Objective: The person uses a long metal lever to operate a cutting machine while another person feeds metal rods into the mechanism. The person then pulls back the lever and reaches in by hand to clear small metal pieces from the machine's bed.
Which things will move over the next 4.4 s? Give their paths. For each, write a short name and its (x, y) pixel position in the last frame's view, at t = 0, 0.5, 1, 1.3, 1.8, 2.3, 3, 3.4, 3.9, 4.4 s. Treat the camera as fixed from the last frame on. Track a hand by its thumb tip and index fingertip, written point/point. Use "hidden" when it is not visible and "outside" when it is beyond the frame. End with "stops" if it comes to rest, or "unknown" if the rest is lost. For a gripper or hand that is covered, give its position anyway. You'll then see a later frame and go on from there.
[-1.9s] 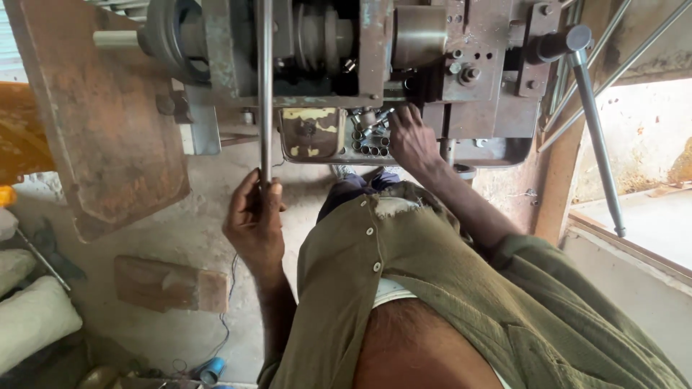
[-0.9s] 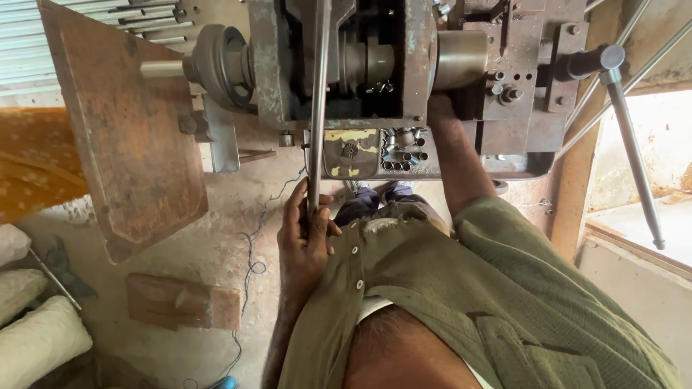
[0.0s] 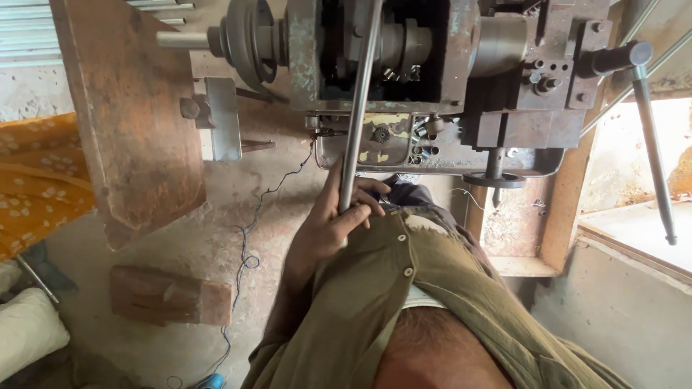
long steel lever: (361, 97) (359, 100) (343, 106) (343, 106) (343, 106) (343, 93) (333, 108) (342, 113) (303, 86) (290, 75)
round metal handwheel: (493, 180) (493, 180) (493, 180) (493, 180) (477, 179) (480, 182) stops
left hand: (363, 210)/(354, 149) (351, 238)/(409, 183) (275, 209)/(295, 172) (184, 254)/(202, 232) (226, 236)/(227, 215) (319, 189)/(313, 187) (302, 191)/(306, 193) (304, 188)/(308, 190) (209, 202)/(232, 198) (173, 220)/(197, 215)
right hand: (439, 223)/(438, 214) (453, 222)/(456, 217) (468, 204)/(472, 201) (469, 193)/(459, 190) (480, 193)/(471, 181) (456, 184)/(451, 174) (451, 183)/(446, 172) (446, 184)/(440, 174) (446, 186)/(440, 176) (432, 187)/(440, 183)

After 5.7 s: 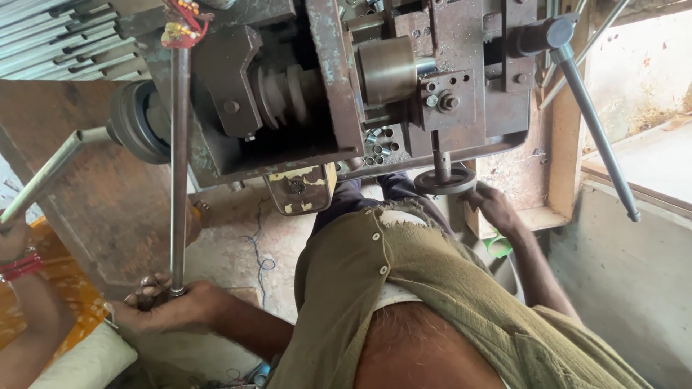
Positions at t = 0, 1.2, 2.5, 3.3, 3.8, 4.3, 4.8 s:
long steel lever: (180, 162) (180, 165) (197, 162) (199, 168) (176, 164) stops
left hand: (113, 307)/(135, 297) (117, 309)/(139, 299) (161, 301)/(172, 293) (173, 292)/(163, 299) (123, 324)/(131, 294) (115, 311)/(139, 298) (114, 308)/(141, 298)
right hand: (466, 196)/(458, 198) (497, 174)/(473, 200) (450, 181)/(451, 175) (424, 183)/(418, 182) (456, 192)/(451, 192) (482, 177)/(456, 189) (493, 173)/(472, 200)

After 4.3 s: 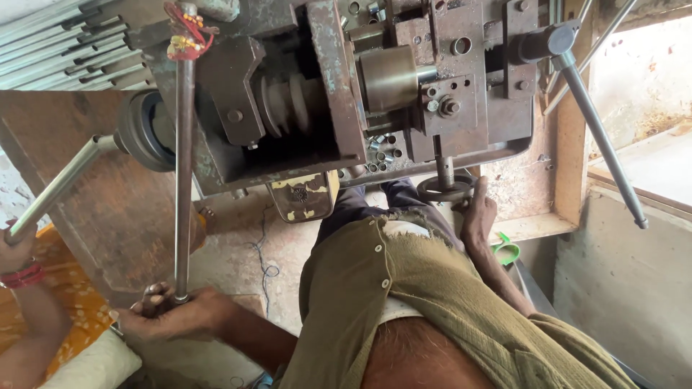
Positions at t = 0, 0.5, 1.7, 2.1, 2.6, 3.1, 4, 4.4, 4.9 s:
long steel lever: (184, 175) (183, 172) (198, 173) (183, 172) (181, 172) (184, 169) (195, 173) (186, 170) (185, 172)
left hand: (120, 318)/(144, 305) (119, 316)/(146, 305) (187, 285)/(152, 308) (120, 322)/(140, 306) (147, 306)/(117, 308) (121, 322)/(140, 302) (174, 291)/(140, 311) (134, 310)/(133, 303) (125, 322)/(142, 305)
right hand: (487, 184)/(460, 196) (498, 180)/(476, 208) (453, 188)/(454, 188) (449, 203)/(446, 192) (477, 186)/(456, 194) (497, 178)/(476, 205) (434, 194)/(429, 195) (436, 207)/(432, 204) (453, 194)/(443, 199)

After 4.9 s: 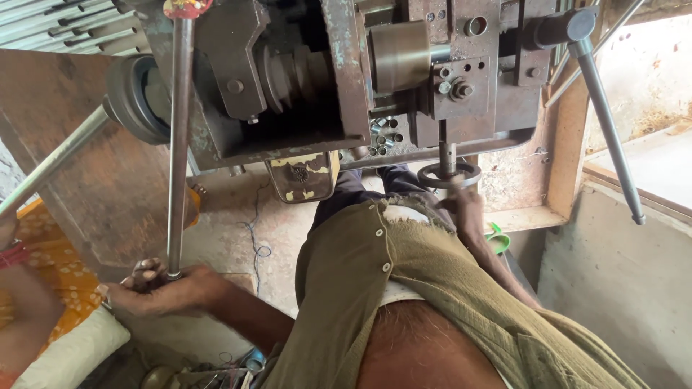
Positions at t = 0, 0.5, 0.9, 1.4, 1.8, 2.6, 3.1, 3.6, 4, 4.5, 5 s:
left hand: (114, 296)/(131, 280) (110, 296)/(137, 282) (123, 300)/(115, 274) (165, 260)/(128, 289) (133, 286)/(120, 277) (127, 299)/(115, 278) (119, 302)/(134, 282) (127, 302)/(130, 285) (162, 260)/(122, 287) (110, 296)/(135, 282) (113, 295)/(138, 280)
right hand: (452, 180)/(441, 185) (497, 167)/(474, 195) (426, 182)/(424, 188) (429, 181)/(415, 178) (436, 191)/(431, 193) (497, 169)/(466, 181) (461, 181)/(451, 191) (447, 201)/(441, 202) (440, 176)/(433, 180) (428, 189)/(427, 190) (497, 168)/(468, 188)

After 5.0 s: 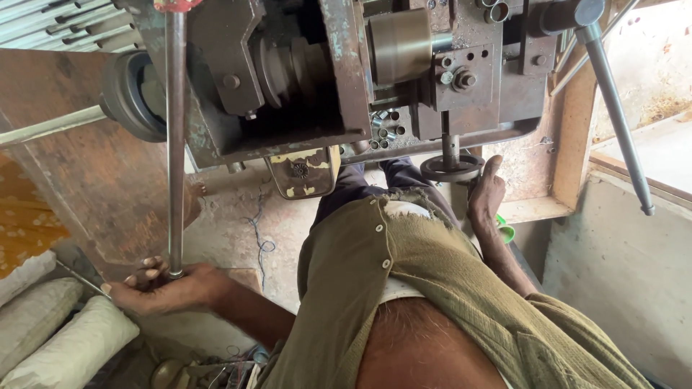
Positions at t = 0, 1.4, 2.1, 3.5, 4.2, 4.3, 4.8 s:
left hand: (115, 292)/(140, 277) (165, 257)/(125, 288) (137, 287)/(113, 278) (165, 265)/(133, 284) (150, 277)/(114, 281) (149, 280)/(114, 280) (126, 296)/(121, 273)
right hand: (501, 160)/(472, 180) (422, 175)/(425, 177) (488, 167)/(461, 178) (436, 169)/(433, 175) (431, 179)/(432, 181) (439, 182)/(435, 187) (506, 162)/(474, 186)

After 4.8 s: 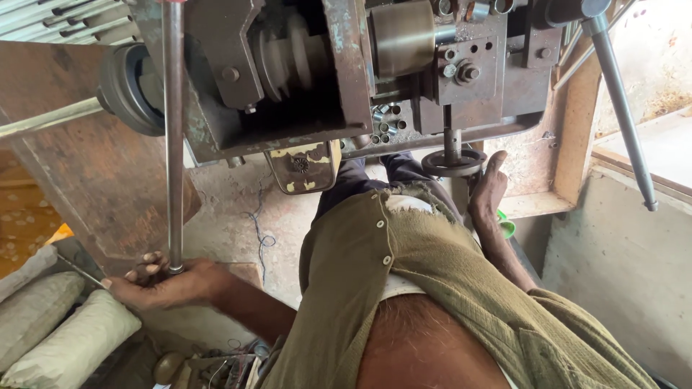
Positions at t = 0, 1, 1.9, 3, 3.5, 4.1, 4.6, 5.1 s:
left hand: (122, 291)/(118, 267) (155, 258)/(120, 272) (123, 285)/(132, 273) (131, 282)/(124, 270) (146, 262)/(117, 273) (129, 279)/(125, 270) (114, 288)/(142, 279) (115, 287)/(140, 277)
right hand: (507, 156)/(474, 180) (435, 176)/(422, 181) (454, 168)/(445, 170) (464, 166)/(455, 176) (437, 180)/(421, 177) (468, 178)/(457, 170) (499, 161)/(470, 165) (510, 154)/(483, 181)

